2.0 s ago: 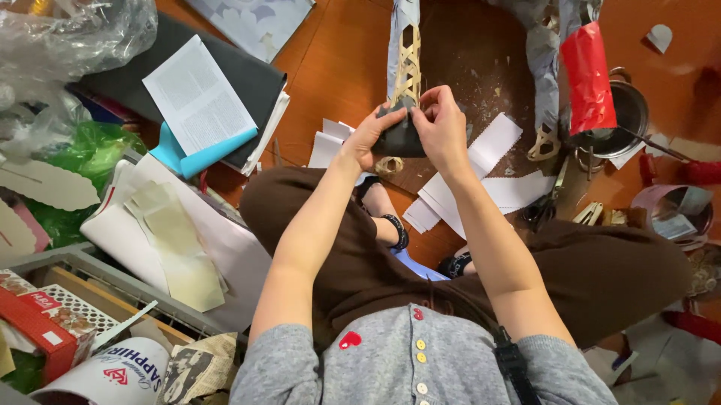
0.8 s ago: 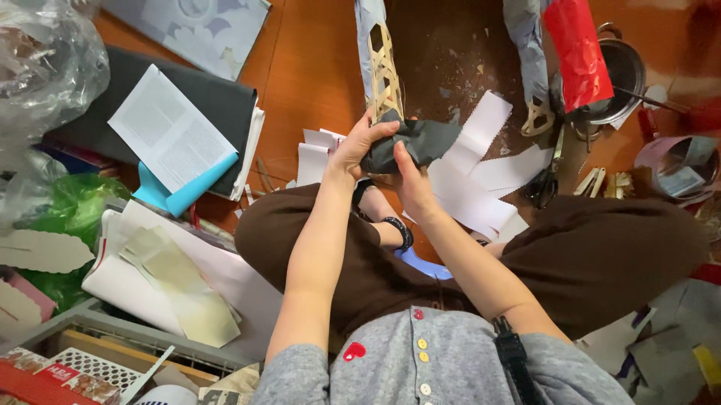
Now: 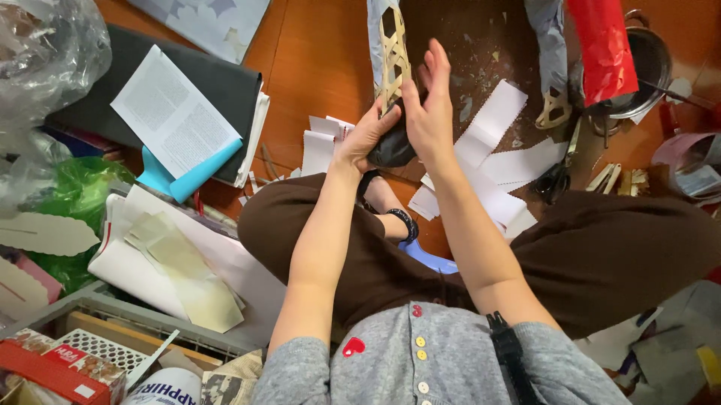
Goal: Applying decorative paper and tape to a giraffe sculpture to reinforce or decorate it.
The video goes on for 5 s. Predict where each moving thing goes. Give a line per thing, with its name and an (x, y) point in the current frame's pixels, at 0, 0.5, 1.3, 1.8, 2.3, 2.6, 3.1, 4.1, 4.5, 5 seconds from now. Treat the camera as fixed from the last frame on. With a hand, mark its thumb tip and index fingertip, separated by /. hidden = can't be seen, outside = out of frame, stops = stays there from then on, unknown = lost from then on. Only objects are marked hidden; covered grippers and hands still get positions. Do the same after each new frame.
paper-covered bamboo giraffe sculpture: (386, 39) (383, 34) (421, 66) outside outside outside outside outside outside outside
black paper piece: (393, 144) (395, 146) (402, 134) (405, 129) (406, 125) (406, 124) (407, 132) (390, 157) stops
red paper strip with white back: (493, 202) (493, 202) (475, 187) (488, 196) (588, 150) (618, 114) (572, 121) (360, 123) (357, 132) (386, 123)
left hand: (400, 108)/(406, 88) (398, 112)/(404, 89) (414, 112)/(408, 97) (416, 111)/(409, 95) (417, 108)/(412, 92) (418, 107)/(413, 91) (421, 113)/(415, 95) (335, 119)/(343, 114) (350, 127)/(364, 139) (369, 125)/(369, 126)
right hand: (409, 81)/(433, 43) (373, 64)/(394, 22) (469, 186)/(485, 169) (465, 175)/(472, 167) (595, 121)/(599, 114) (634, 62)/(631, 66) (603, 71)/(604, 58) (396, 139)/(373, 116) (382, 152)/(363, 123) (444, 129)/(423, 146)

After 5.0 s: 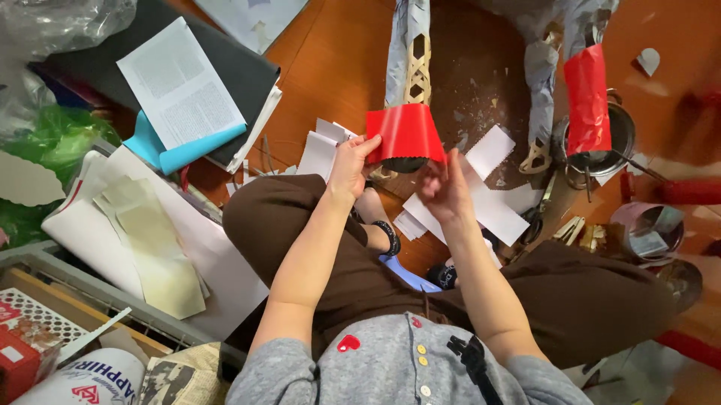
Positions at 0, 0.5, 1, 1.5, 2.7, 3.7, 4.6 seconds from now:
paper-covered bamboo giraffe sculpture: (530, 11) (525, 16) (522, 12) (522, 9) outside outside outside
red paper strip with white back: (406, 133) (440, 131) (445, 130) (436, 134) (410, 140) (430, 111) (413, 126)
left hand: (384, 134)/(382, 136) (388, 141)/(378, 129) (410, 133)/(411, 131) (431, 148)/(414, 133) (399, 133)/(364, 101) (441, 123)/(408, 95) (434, 136)/(410, 114)
right hand: (453, 150)/(430, 163) (451, 146)/(462, 139) (448, 144)/(459, 140) (441, 147)/(443, 158) (407, 119)/(402, 126) (433, 118)/(433, 124) (413, 102)/(411, 106)

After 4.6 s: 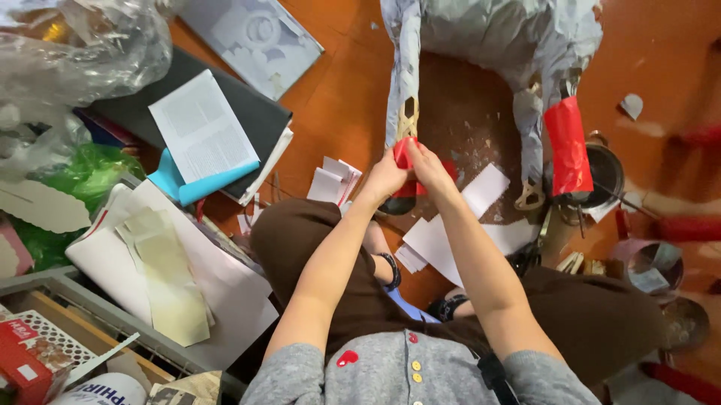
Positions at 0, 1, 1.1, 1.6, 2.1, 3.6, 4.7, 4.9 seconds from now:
paper-covered bamboo giraffe sculpture: (496, 32) (483, 19) (482, 20) (516, 45) (491, 21) (477, 8) (499, 32) (495, 31)
red paper strip with white back: (406, 163) (395, 164) (386, 165) (395, 175) (405, 143) (398, 156) stops
left hand: (424, 172)/(404, 153) (351, 99)/(307, 60) (350, 76)/(319, 25) (462, 111)/(476, 46) (425, 138)/(404, 130) (402, 122)/(360, 89) (433, 117)/(402, 98) (422, 127)/(395, 107)
right hand: (404, 143)/(404, 145) (390, 142)/(396, 135) (389, 143)/(412, 118) (413, 142)/(425, 156) (424, 136)/(426, 148) (405, 99)/(393, 110) (424, 112)/(420, 122) (427, 131)/(421, 153)

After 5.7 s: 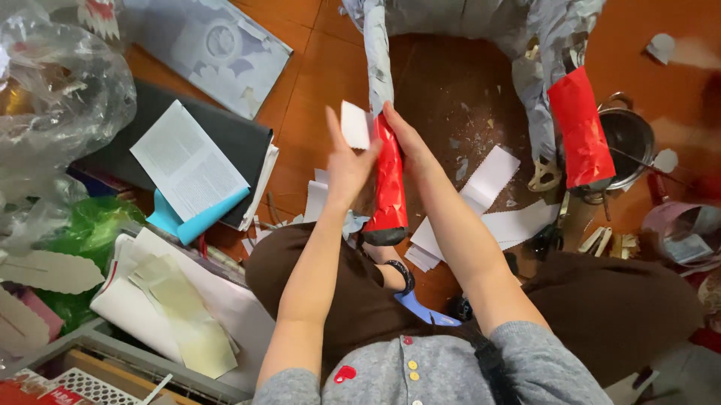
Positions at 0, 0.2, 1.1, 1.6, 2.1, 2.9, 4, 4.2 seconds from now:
paper-covered bamboo giraffe sculpture: (473, 17) (468, 21) (476, 17) (476, 16) (468, 14) (448, 11) (450, 34) (445, 32)
red paper strip with white back: (388, 180) (384, 179) (384, 170) stops
thin dark glue brush: (647, 165) (647, 165) (647, 165) (629, 184) (620, 192) (387, 160) (639, 164) hidden
left hand: (385, 142)/(334, 112) (360, 128)/(324, 90) (387, 121)/(361, 84) (388, 122)/(348, 85) (379, 119)/(376, 96) (335, 111)/(351, 98) (340, 113)/(351, 95) (341, 112)/(352, 92)
right hand: (380, 105)/(372, 115) (378, 102)/(376, 105) (589, 183)/(591, 178) (557, 201)/(567, 189) (646, 171)/(643, 164) (421, 184)/(410, 173) (643, 190)/(651, 190) (621, 157)/(638, 141)

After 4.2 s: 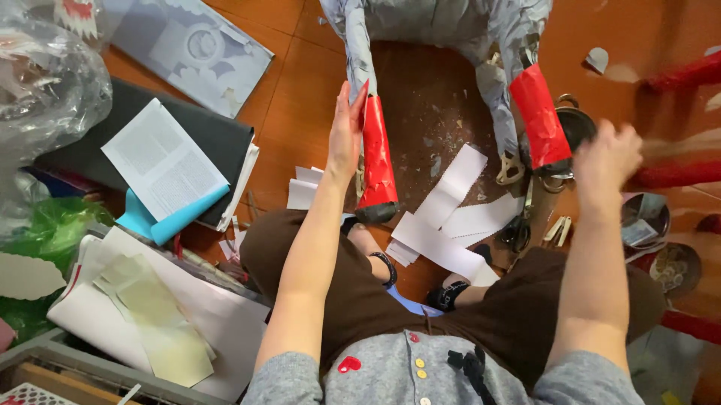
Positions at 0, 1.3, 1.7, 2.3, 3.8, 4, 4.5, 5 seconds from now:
paper-covered bamboo giraffe sculpture: (434, 20) (433, 1) outside outside (411, 183) stops
red paper strip with white back: (376, 155) (374, 144) (377, 146) (374, 151) (362, 143) stops
left hand: (339, 95)/(346, 82) (354, 95)/(339, 79) (384, 115)/(357, 106) (383, 117)/(348, 105) outside outside outside outside
right hand: (583, 143)/(596, 128) (375, 100)/(380, 112) (380, 99)/(384, 112) (364, 73)/(359, 104) outside outside/(701, 339) (574, 237)/(576, 237) (427, 236)/(427, 227)

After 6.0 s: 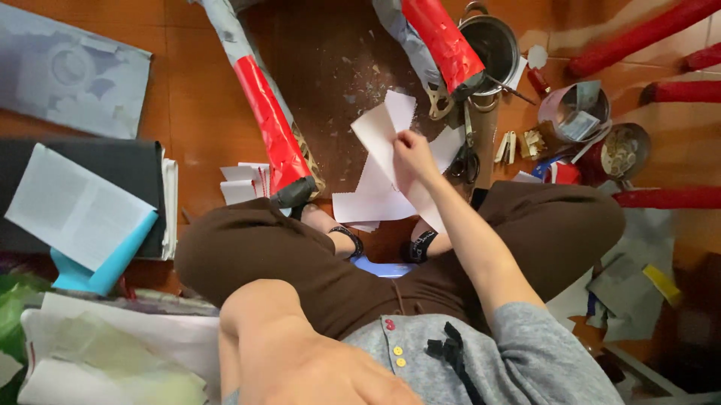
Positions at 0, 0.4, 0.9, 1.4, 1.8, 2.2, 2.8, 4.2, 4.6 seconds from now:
paper-covered bamboo giraffe sculpture: (231, 34) (231, 34) (231, 34) (231, 34) (132, 24) (177, 1) (197, 9) outside outside
red paper strip with white back: (397, 158) (411, 110) (491, 136) (452, 117) (438, 113) (400, 128) (353, 125) (239, 54) (258, 76)
left hand: outside outside/(331, 402) (141, 384)/(209, 391) (207, 105)/(206, 95) (245, 118)/(221, 106) (259, 110)/(256, 110) (262, 113)/(275, 114) (222, 86)/(232, 88) (252, 80)/(247, 92)
right hand: (394, 147)/(390, 143) (419, 95)/(425, 86) (489, 58)/(490, 55) (453, 77)/(456, 62) (434, 85)/(434, 72) (401, 95)/(397, 68) (365, 102)/(378, 75) (254, 61)/(228, 55) (266, 92)/(243, 92)

